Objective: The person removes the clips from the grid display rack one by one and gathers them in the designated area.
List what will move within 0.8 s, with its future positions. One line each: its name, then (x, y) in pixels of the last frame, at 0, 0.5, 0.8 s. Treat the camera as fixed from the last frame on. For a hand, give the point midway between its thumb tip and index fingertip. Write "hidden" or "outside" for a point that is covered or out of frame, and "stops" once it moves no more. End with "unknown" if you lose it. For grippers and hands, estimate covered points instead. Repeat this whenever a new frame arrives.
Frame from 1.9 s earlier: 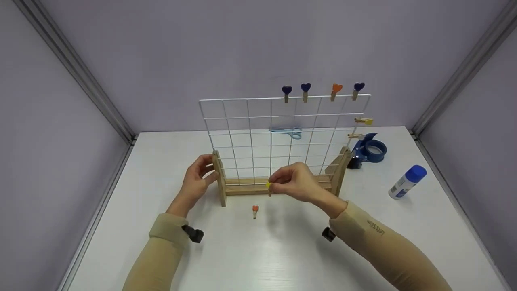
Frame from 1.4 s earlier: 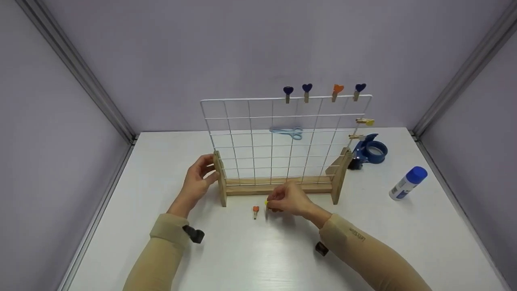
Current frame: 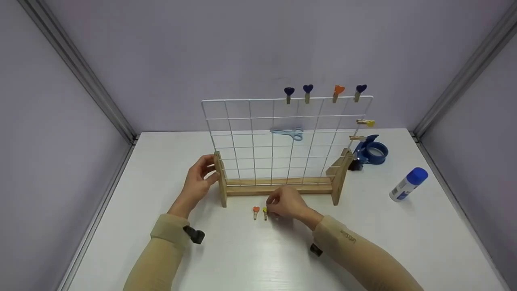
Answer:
right hand: (268, 205) (274, 196) (282, 182)

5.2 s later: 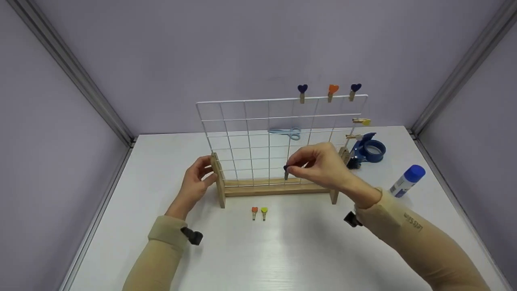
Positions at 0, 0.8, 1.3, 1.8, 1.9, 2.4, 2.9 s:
dark blue heart clip: (287, 171) (277, 210) stops
right hand: (288, 168) (278, 204) (276, 207) (275, 207) (275, 207) (279, 201) (291, 182)

